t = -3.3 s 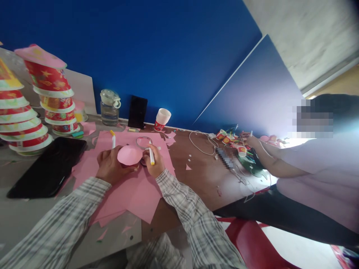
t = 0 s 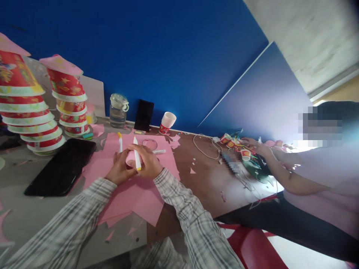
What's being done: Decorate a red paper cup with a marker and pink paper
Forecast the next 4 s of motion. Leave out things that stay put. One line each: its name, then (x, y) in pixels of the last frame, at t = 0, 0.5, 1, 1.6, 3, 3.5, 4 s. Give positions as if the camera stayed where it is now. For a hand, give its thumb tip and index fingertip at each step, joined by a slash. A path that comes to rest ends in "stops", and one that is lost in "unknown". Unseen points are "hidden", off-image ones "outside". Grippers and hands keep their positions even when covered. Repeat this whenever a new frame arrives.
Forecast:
white marker with yellow end: (137, 155) (137, 156) (143, 155) (164, 158) (155, 156) stops
right hand: (131, 160)/(128, 145) (132, 160)/(127, 147) (133, 158)/(133, 142) (155, 157)/(160, 148) (147, 157)/(150, 149) (147, 157)/(150, 149) (151, 156)/(151, 149)

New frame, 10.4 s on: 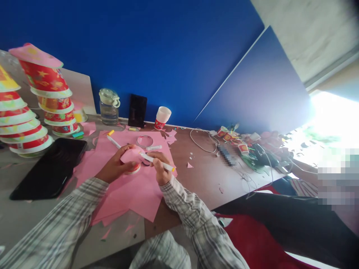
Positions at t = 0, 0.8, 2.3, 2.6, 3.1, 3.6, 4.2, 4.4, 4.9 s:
white marker with yellow end: (158, 162) (149, 165) (150, 163) (149, 164) (148, 164) (150, 163) (151, 164) (152, 164) (148, 166)
right hand: (155, 158)/(147, 155) (144, 163)/(140, 158) (146, 161)/(142, 157) (143, 160)/(140, 157) (144, 161)/(139, 159) (146, 160)/(142, 157) (147, 160)/(142, 160) (148, 160)/(143, 159) (144, 162)/(139, 161)

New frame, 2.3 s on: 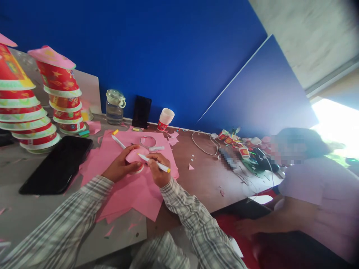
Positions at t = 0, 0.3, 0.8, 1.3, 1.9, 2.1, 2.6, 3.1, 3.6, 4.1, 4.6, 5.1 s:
white marker with yellow end: (154, 163) (153, 163) (153, 163) (155, 162) (155, 164) (156, 163) (152, 165) (155, 163) (157, 162) (150, 157) stops
right hand: (150, 160)/(146, 156) (148, 160)/(145, 156) (148, 160)/(144, 158) (151, 159)/(147, 157) (152, 160)/(147, 159) (153, 160)/(147, 158) (148, 161)/(143, 160) (151, 160)/(146, 158) (149, 160)/(146, 150) (142, 158)/(139, 154) stops

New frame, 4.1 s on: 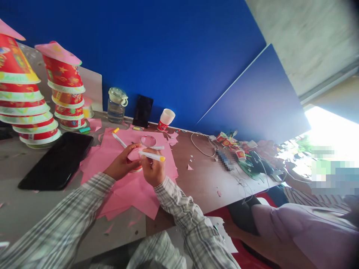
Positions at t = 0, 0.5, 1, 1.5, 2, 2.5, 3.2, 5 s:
white marker with yellow end: (151, 155) (150, 155) (151, 156) (150, 156) (156, 156) (159, 164) (151, 168) (163, 165)
right hand: (144, 156)/(141, 152) (143, 155)/(140, 152) (143, 157)/(141, 154) (143, 157)/(140, 155) (148, 156)/(146, 154) (150, 163)/(148, 159) (143, 165)/(141, 162) (156, 160)/(156, 152)

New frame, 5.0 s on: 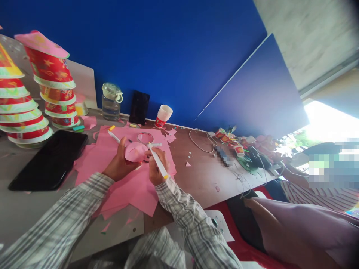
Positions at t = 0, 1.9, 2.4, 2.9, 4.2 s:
white marker with yellow end: (159, 163) (152, 166) (154, 166) (152, 167) (157, 164)
right hand: (152, 158)/(152, 149) (144, 162)/(142, 159) (145, 162)/(143, 159) (143, 163)/(140, 160) (148, 161)/(145, 158)

